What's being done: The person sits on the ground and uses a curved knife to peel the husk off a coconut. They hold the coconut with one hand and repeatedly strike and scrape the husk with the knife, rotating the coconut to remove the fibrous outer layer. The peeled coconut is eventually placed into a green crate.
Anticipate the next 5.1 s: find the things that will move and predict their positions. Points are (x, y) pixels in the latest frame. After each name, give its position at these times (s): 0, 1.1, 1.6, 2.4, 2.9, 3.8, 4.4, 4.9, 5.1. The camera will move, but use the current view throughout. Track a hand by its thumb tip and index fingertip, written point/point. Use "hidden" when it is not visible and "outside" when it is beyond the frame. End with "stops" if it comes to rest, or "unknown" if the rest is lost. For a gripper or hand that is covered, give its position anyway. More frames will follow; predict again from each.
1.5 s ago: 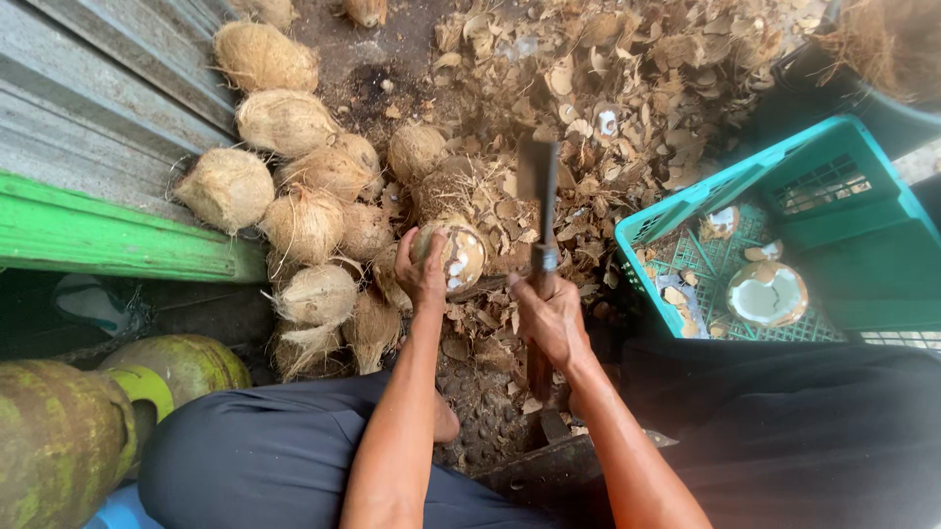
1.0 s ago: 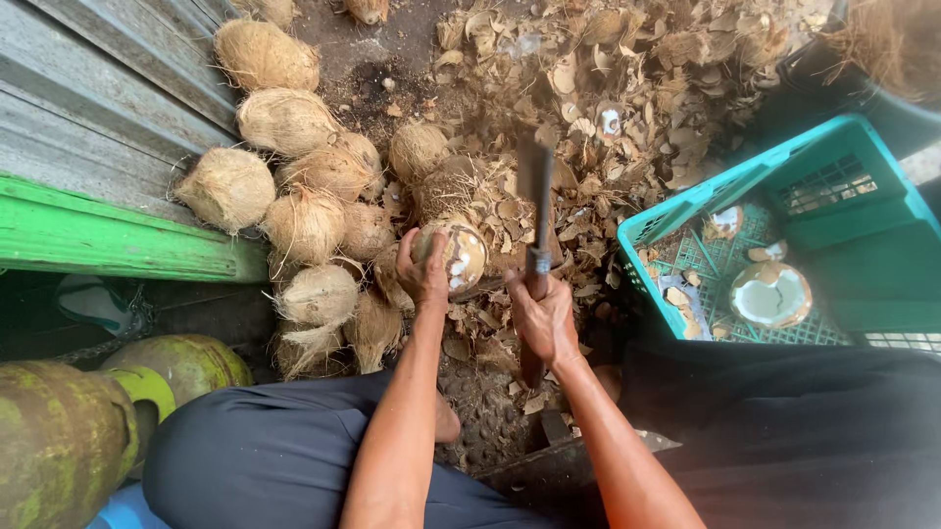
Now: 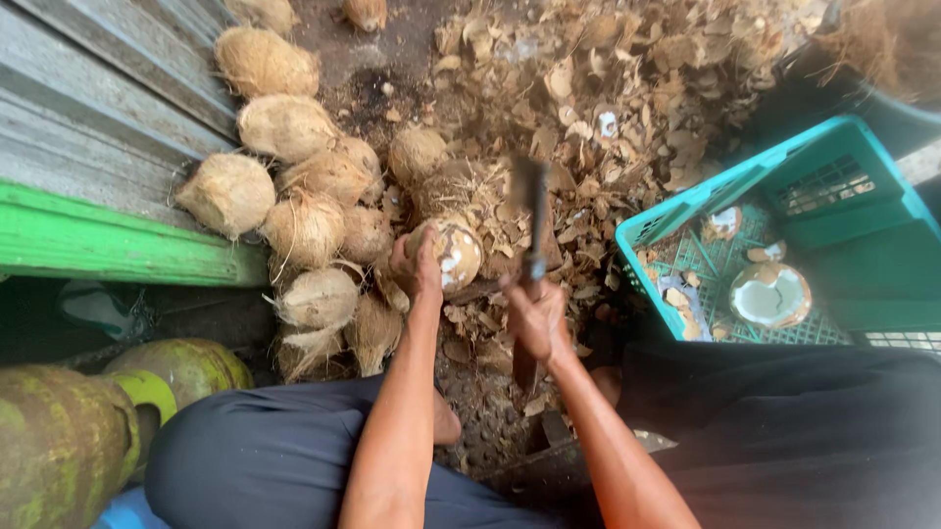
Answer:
cleaver knife with wooden handle: (535, 260) (499, 288) (548, 252) (539, 251) (529, 272) (513, 267) (514, 272) (531, 264) (539, 274)
left hand: (427, 228)/(419, 237) (417, 231)/(415, 244) (434, 217)/(434, 222) (441, 216)/(437, 221) (439, 219)/(436, 226) (439, 218)/(439, 232) (420, 217)/(428, 227) (442, 216)/(429, 222) (443, 224)/(435, 231)
right hand: (506, 284)/(518, 311) (485, 316)/(502, 337) (523, 280)/(536, 304) (512, 284)/(516, 308) (502, 287)/(509, 314) (499, 293)/(513, 310) (493, 295)/(507, 311) (507, 289)/(524, 311) (508, 283)/(514, 307)

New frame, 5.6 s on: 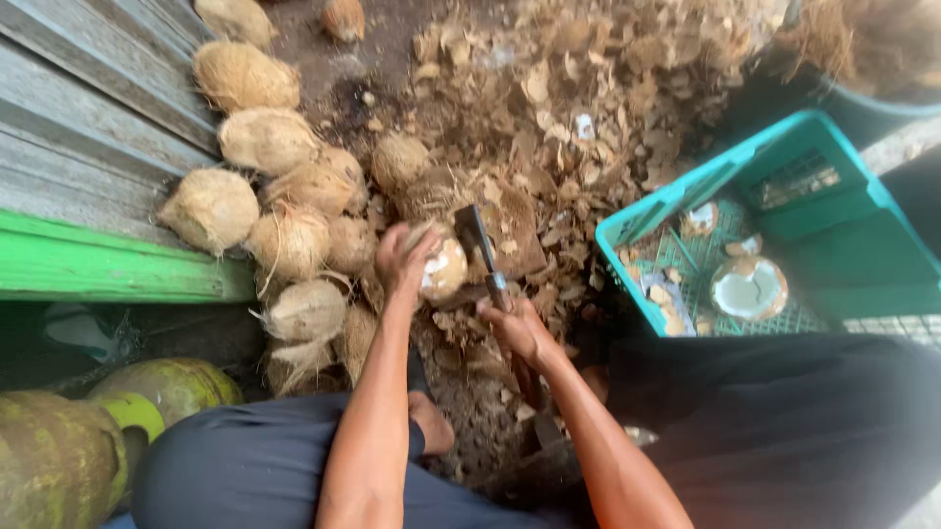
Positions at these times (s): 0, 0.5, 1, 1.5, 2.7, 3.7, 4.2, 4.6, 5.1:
cleaver knife with wooden handle: (497, 281) (501, 290) (507, 282) (524, 264) (525, 257) (527, 266) (508, 282) (525, 255) (528, 262)
left hand: (429, 231)/(416, 227) (415, 236)/(413, 253) (421, 234)/(416, 253) (424, 233)/(416, 250) (406, 227)/(394, 243) (417, 215)/(426, 235) (414, 216)/(420, 235) (425, 220)/(422, 228) (416, 220)/(419, 231)
right hand: (480, 306)/(490, 318) (490, 313)/(491, 324) (495, 301)/(497, 313) (502, 284)/(514, 312) (508, 285)/(517, 295) (501, 282)/(498, 285) (497, 299)/(501, 317) (505, 283)/(522, 305) (501, 283)/(510, 310)

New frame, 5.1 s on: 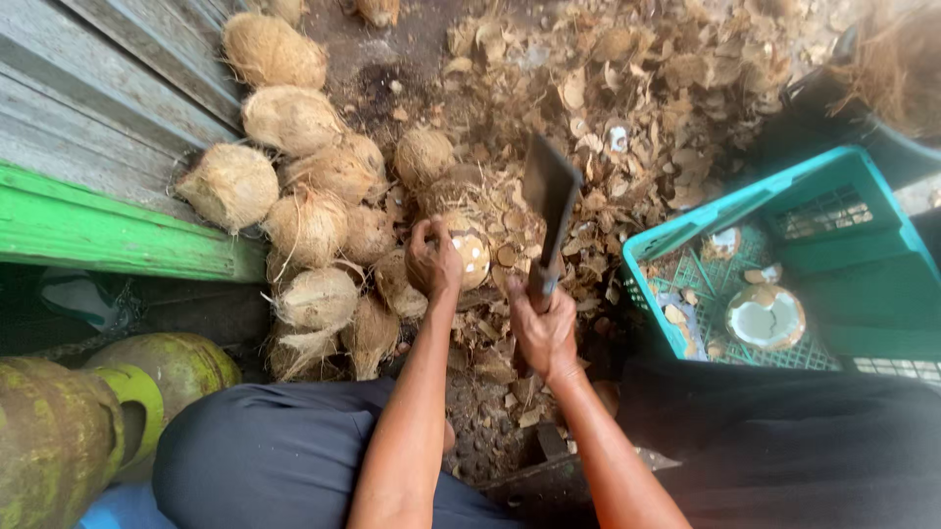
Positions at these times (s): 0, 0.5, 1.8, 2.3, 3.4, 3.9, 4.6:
cleaver knife with wooden handle: (544, 270) (507, 281) (501, 287) (515, 283) (518, 292) (508, 285) (506, 286)
left hand: (432, 216)/(433, 227) (441, 218)/(437, 222) (429, 218)/(420, 225) (437, 217)/(434, 228) (449, 218)/(418, 228) (444, 222)/(416, 228) (453, 245)/(419, 213)
right hand: (514, 289)/(521, 317) (504, 298)/(505, 321) (485, 307)/(504, 329) (499, 300)/(506, 324) (502, 307)/(512, 331) (491, 308)/(509, 329) (490, 313)/(501, 329)

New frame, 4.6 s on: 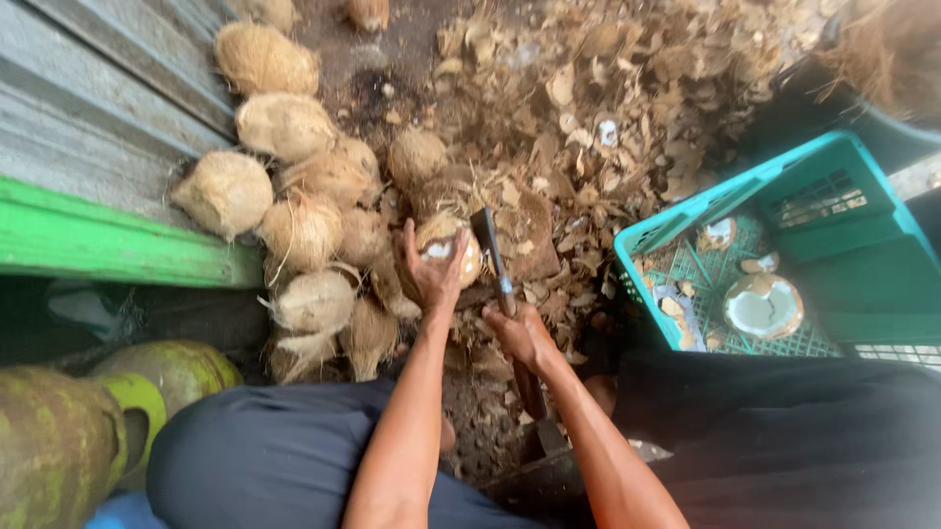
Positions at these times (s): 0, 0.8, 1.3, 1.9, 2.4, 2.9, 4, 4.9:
partly shelled coconut: (445, 254) (450, 252) (442, 257) (430, 265) (445, 256) (453, 260) stops
cleaver knife with wooden handle: (504, 285) (517, 295) (503, 287) (561, 245) (523, 273) (509, 284) (535, 277) (520, 272)
left hand: (450, 246)/(416, 215) (456, 226)/(418, 228) (448, 230)/(414, 235) (419, 242)/(401, 228) (425, 220)/(432, 228) (432, 225)/(429, 230) (444, 216)/(448, 235) (446, 220)/(440, 221)
right hand: (488, 312)/(500, 328) (495, 316)/(512, 332) (490, 315)/(493, 330) (539, 265)/(544, 285) (504, 296)/(521, 317) (497, 309)/(506, 325) (511, 287)/(521, 318) (505, 301)/(517, 325)

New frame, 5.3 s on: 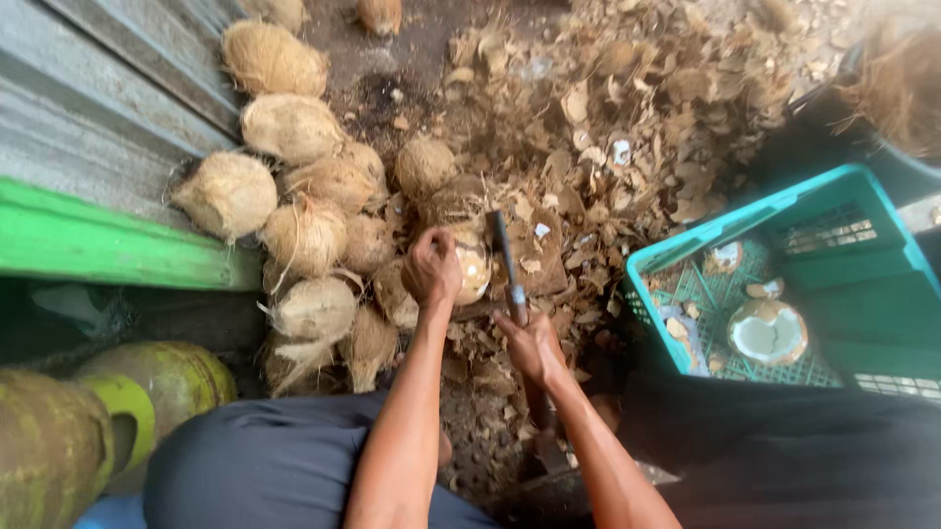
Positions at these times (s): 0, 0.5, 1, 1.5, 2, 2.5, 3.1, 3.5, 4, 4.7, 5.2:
partly shelled coconut: (456, 266) (457, 264) (459, 264) (455, 262) (455, 263) (453, 259) (435, 265) (443, 261) (445, 259) (440, 262) (436, 266)
cleaver knife with wooden handle: (516, 294) (512, 298) (529, 293) (538, 275) (514, 288) (520, 282) (519, 295) (502, 300) (505, 296) (507, 291) (533, 278)
left hand: (440, 231)/(444, 241) (445, 226)/(448, 238) (448, 225)/(450, 240) (444, 227)/(434, 228) (455, 225)/(440, 223) (451, 225)/(439, 220) (462, 257)/(427, 226) (444, 224)/(423, 223) (449, 226)/(442, 235) (463, 238)/(427, 228) (437, 236)/(423, 229)
right hand: (499, 314)/(511, 337) (503, 317)/(508, 337) (508, 300)/(518, 324) (518, 303)/(529, 326) (500, 319)/(514, 336) (499, 316)/(523, 328) (496, 316)/(516, 335) (487, 321)/(502, 341) (486, 319)/(495, 340) (490, 319)/(498, 337) (512, 299)/(524, 324)

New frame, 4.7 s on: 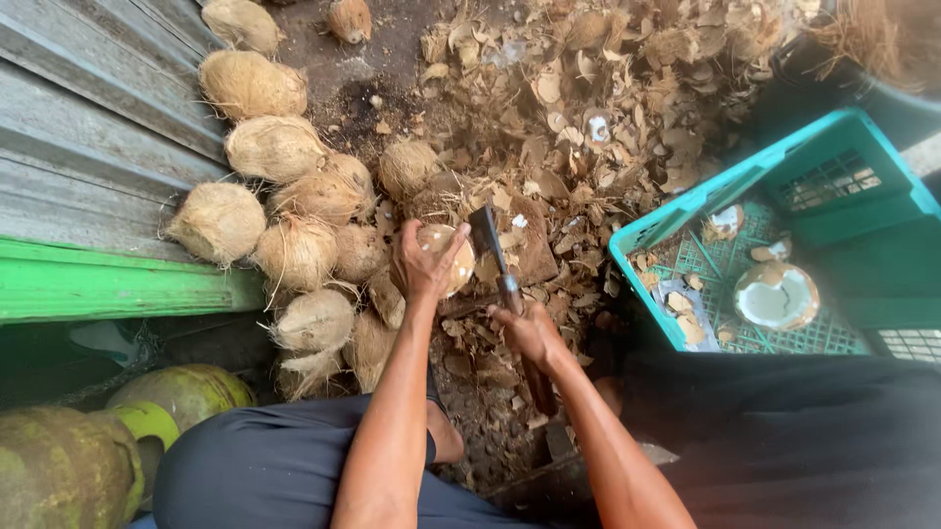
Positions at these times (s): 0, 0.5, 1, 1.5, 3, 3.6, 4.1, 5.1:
partly shelled coconut: (440, 260) (437, 264) (446, 264) (436, 269) (453, 261) (434, 277) (434, 282) (460, 256)
cleaver knife with wooden handle: (507, 282) (530, 266) (513, 291) (515, 280) (532, 268) (510, 285) (505, 287) (517, 283)
left hand: (459, 233)/(424, 228) (432, 236)/(420, 230) (439, 238)/(430, 232) (435, 237)/(410, 226) (440, 233)/(438, 243) (418, 247)/(412, 253) (420, 258)/(407, 253) (444, 229)/(451, 239)
right hand: (494, 311)/(504, 329) (511, 289)/(526, 314) (496, 305)/(503, 327) (497, 303)/(509, 316) (505, 288)/(525, 315) (493, 312)/(512, 333) (485, 311)/(490, 323) (504, 307)/(528, 331)

